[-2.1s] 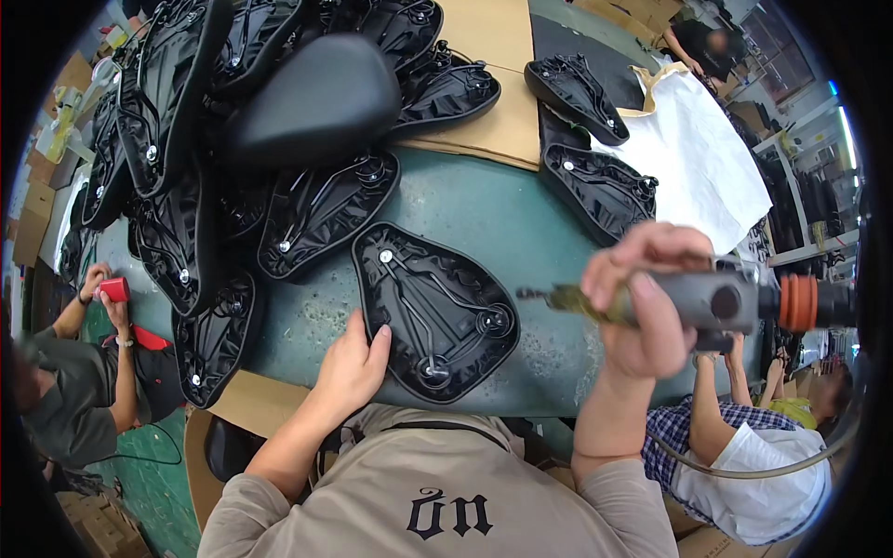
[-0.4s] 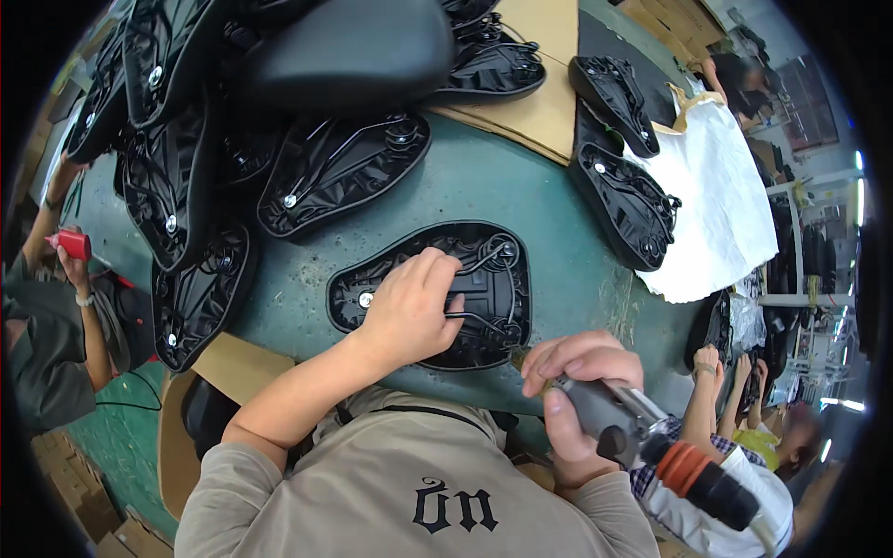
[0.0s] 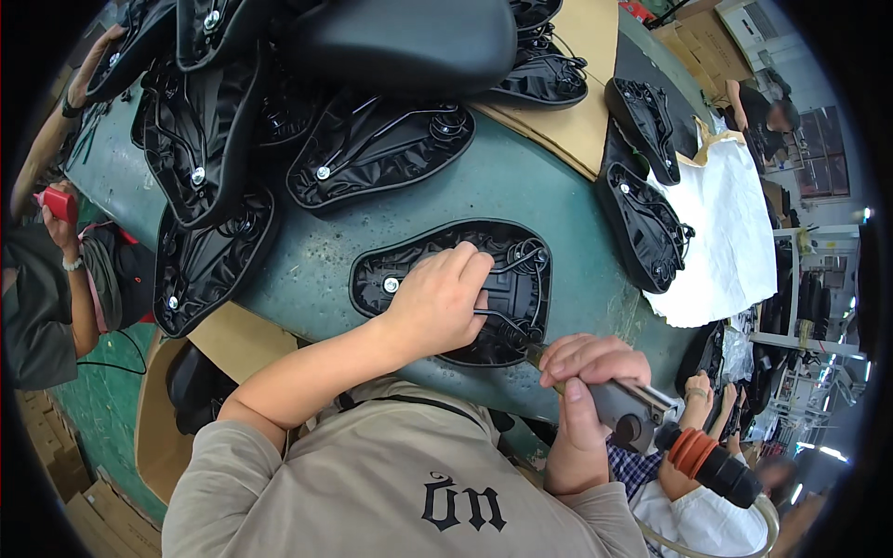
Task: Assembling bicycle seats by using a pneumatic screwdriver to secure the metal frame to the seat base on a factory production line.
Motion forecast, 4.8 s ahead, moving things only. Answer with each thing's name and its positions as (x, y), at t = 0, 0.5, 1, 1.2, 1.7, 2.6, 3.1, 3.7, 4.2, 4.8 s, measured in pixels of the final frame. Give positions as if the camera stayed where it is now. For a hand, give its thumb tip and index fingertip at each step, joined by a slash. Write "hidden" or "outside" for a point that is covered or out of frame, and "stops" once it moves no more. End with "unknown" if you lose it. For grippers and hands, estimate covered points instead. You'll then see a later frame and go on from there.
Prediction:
pneumatic screwdriver: (639, 416) (680, 303) (636, 249) (625, 259) (678, 417) (582, 332) (571, 322) (567, 323) (704, 451) (632, 443)
black bicycle seat: (458, 293) (334, 353) (242, 440) (218, 425) (218, 425) (218, 425) (218, 425) (218, 425) hidden hidden
black bicycle seat: (643, 227) (643, 227) (643, 227) (625, 248) (527, 295) (501, 290) (498, 294) (495, 306) (462, 309) (454, 305)
left hand: (475, 300)/(485, 267) (308, 363)/(306, 332) (229, 409)/(224, 398) (343, 376)/(346, 366) (465, 349)/(467, 270) (466, 350)/(461, 283) (465, 350)/(459, 282) (462, 351)/(462, 281) (390, 350)/(398, 271) (452, 310)/(457, 277)
right hand: (568, 385)/(596, 371) (655, 292)/(667, 276) (610, 250)/(617, 243) (591, 275)/(595, 265) (598, 377)/(648, 355) (480, 314)/(513, 283) (459, 310)/(486, 294) (454, 313)/(480, 296) (649, 444)/(687, 401) (566, 411)/(604, 397)

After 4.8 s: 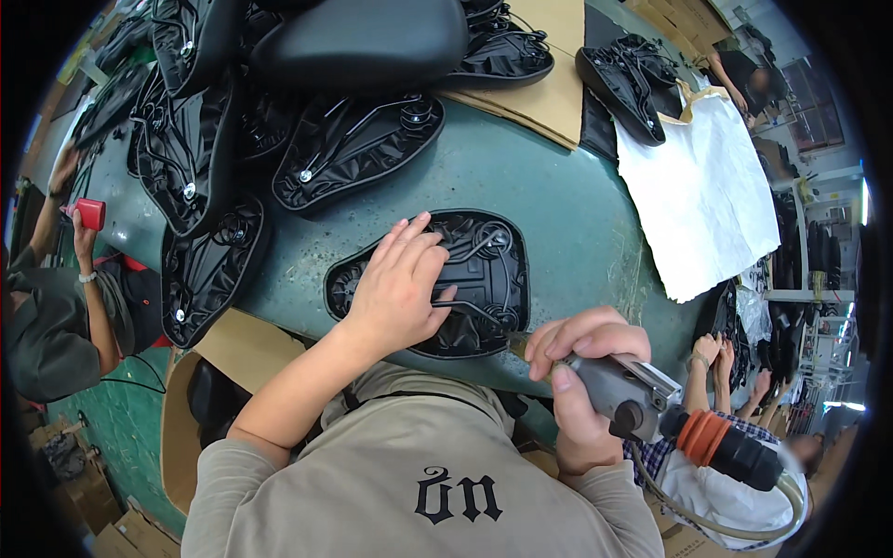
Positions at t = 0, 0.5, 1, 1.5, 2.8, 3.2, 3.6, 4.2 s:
pneumatic screwdriver: (631, 399) (616, 392) (687, 451) (686, 331) (634, 334) (601, 464) (705, 349) (641, 245)
black bicycle seat: (440, 283) (432, 282) (432, 289) (428, 308) (428, 318) (437, 329) (428, 330) (218, 419)
left hand: (443, 291)/(442, 256) (444, 285)/(441, 258) (432, 282)/(438, 262) (412, 304)/(431, 285) (424, 311)/(437, 299) (434, 335)/(438, 325) (423, 324)/(429, 300) (215, 449)/(206, 455)
right hand: (555, 371)/(591, 351) (533, 366)/(558, 352) (633, 436)/(677, 405) (624, 318)/(649, 274) (549, 332)/(572, 286) (517, 440)/(534, 415) (665, 327)/(694, 287) (609, 230)/(625, 215)

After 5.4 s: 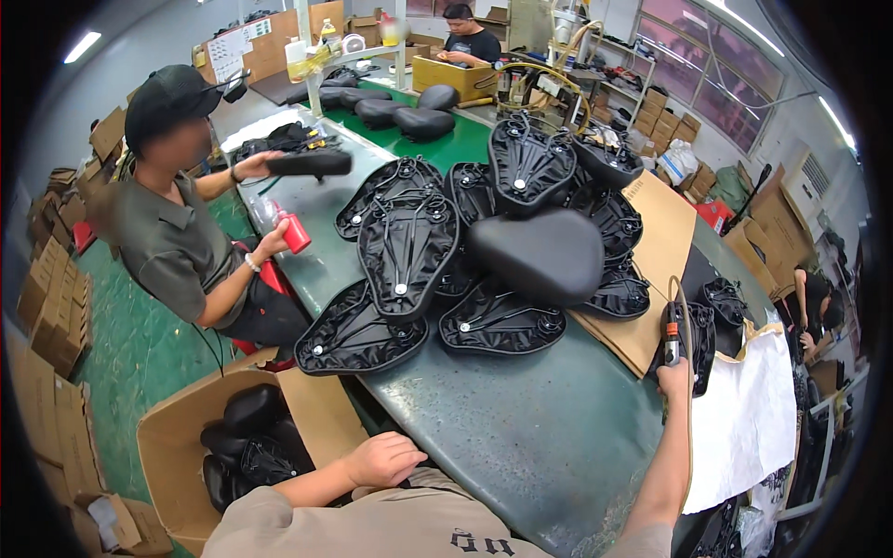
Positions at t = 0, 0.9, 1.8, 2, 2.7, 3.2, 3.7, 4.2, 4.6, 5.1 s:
pneumatic screwdriver: (671, 356) (606, 476) (576, 442) (571, 432) (662, 514) (646, 531) (608, 526) (665, 528) (637, 467) (633, 448)
black bicycle seat: (691, 346) (562, 430) (550, 441) (549, 441) (529, 441) (526, 441) (525, 440) (498, 450) stops
left hand: (413, 463)/(422, 458) (510, 475)/(524, 412) (510, 476)/(525, 426) (510, 474)/(525, 425) (473, 450)/(505, 403) (517, 445)/(529, 421) (521, 441)/(529, 421) (486, 430)/(503, 425) stops
right hand: (666, 372)/(669, 369) (557, 451)/(582, 439) (530, 428)/(546, 420) (526, 427)/(541, 418) (630, 498)/(657, 483) (606, 508)/(634, 496) (569, 497)/(581, 493) (637, 519)/(662, 496) (605, 459)/(623, 438) (599, 448)/(607, 426)

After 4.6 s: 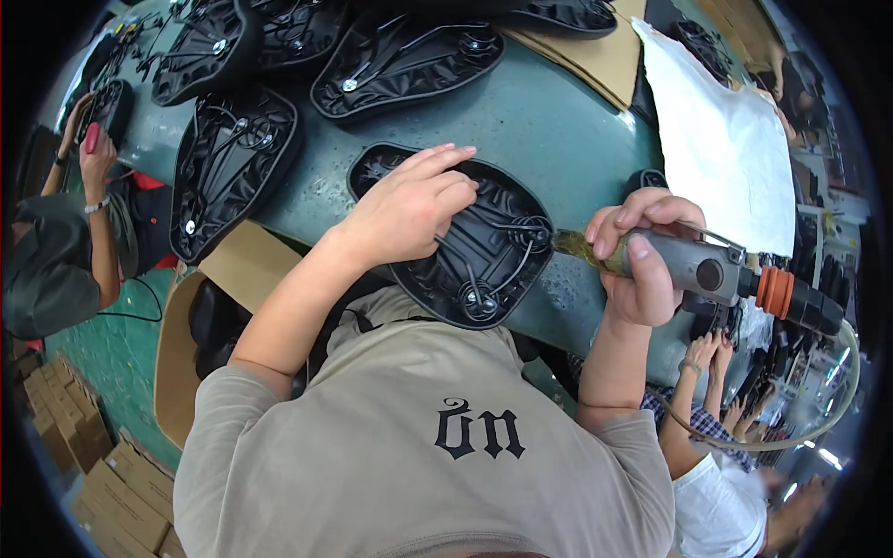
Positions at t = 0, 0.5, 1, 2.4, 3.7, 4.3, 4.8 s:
pneumatic screwdriver: (694, 268) (680, 231) (698, 241) (661, 262) (731, 333) (741, 380) (714, 401)
black bicycle seat: (463, 234) (458, 233) (311, 293) hidden hidden hidden hidden
black bicycle seat: (649, 186) (649, 186) (649, 186) (544, 227) (549, 260) (613, 254) (592, 247)
black bicycle seat: (233, 167) (233, 167) (233, 167) (233, 167) (166, 128) (175, 70) (175, 70)
left hand: (433, 216)/(455, 205) (440, 211)/(457, 201) (267, 315)/(261, 301) (496, 260)/(505, 188) (198, 108)/(180, 122) (523, 236)/(569, 178) (560, 240)/(589, 215)
right hand: (638, 248)/(663, 212) (624, 227)/(631, 188) (675, 227)/(677, 205) (574, 215)/(624, 193) (680, 305)/(720, 260) (722, 355)/(748, 330) (690, 358)/(715, 352)

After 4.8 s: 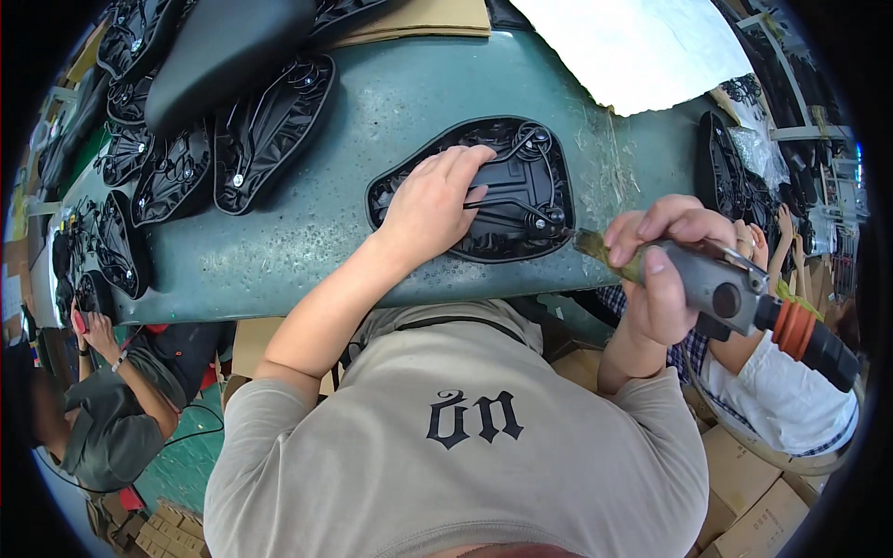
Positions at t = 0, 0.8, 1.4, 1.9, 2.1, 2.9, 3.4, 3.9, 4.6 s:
pneumatic screwdriver: (709, 289) (664, 278) (671, 186) (621, 118) (586, 87) (523, 232) (651, 161) (669, 142) (649, 128)
black bicycle seat: (481, 191) (469, 185) (406, 221) (391, 220) (391, 218) (329, 280) (169, 284) (132, 275) hidden
left hand: (481, 194)/(488, 156) (475, 193)/(491, 157) (381, 202)/(406, 176) (385, 206)/(407, 172) (390, 204)/(410, 172) (332, 279)/(337, 251) (160, 313)/(149, 304) (120, 231)/(99, 246) outside
right hand: (648, 252)/(683, 227) (593, 254)/(622, 233) (605, 172)/(626, 114) (546, 120)/(549, 78) (527, 105)/(529, 74) (407, 246)/(417, 176) (589, 166)/(595, 64) (616, 120)/(634, 101) (600, 107)/(621, 88)

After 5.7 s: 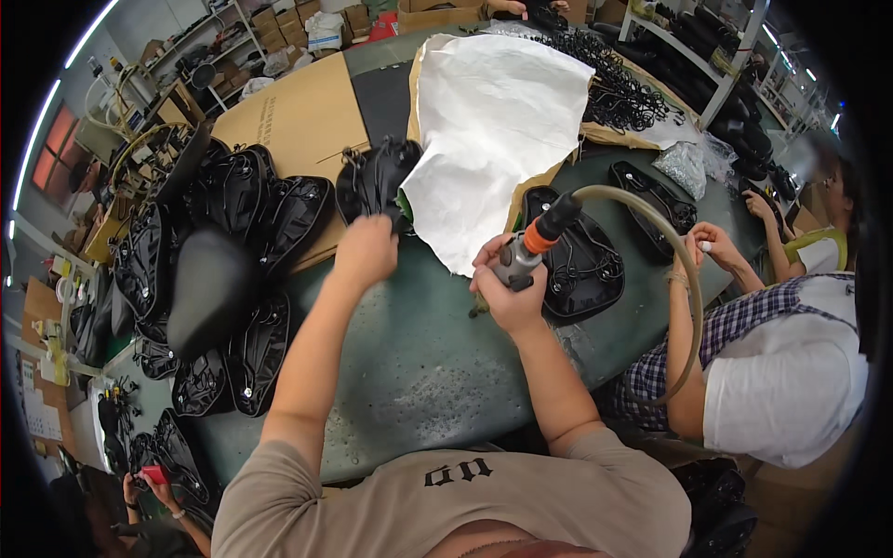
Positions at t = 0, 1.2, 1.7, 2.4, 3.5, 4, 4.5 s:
pneumatic screwdriver: (519, 259) (441, 403) (405, 383) (415, 374) (450, 446) (422, 394) (418, 478)
black bicycle seat: (377, 186) (348, 415) (344, 412) (346, 414) (365, 421) (364, 419) (347, 414)
left hand: (389, 241)/(383, 234) (364, 413)/(357, 378) (364, 413)/(360, 381) (363, 411)/(357, 387) (367, 412)/(374, 393) (369, 405)/(374, 389) (360, 403)/(341, 385)
right hand: (479, 265)/(488, 252) (393, 401)/(389, 374) (372, 386)/(363, 359) (386, 390)/(372, 370) (446, 433)/(410, 394) (407, 398)/(393, 378) (420, 465)/(389, 432)

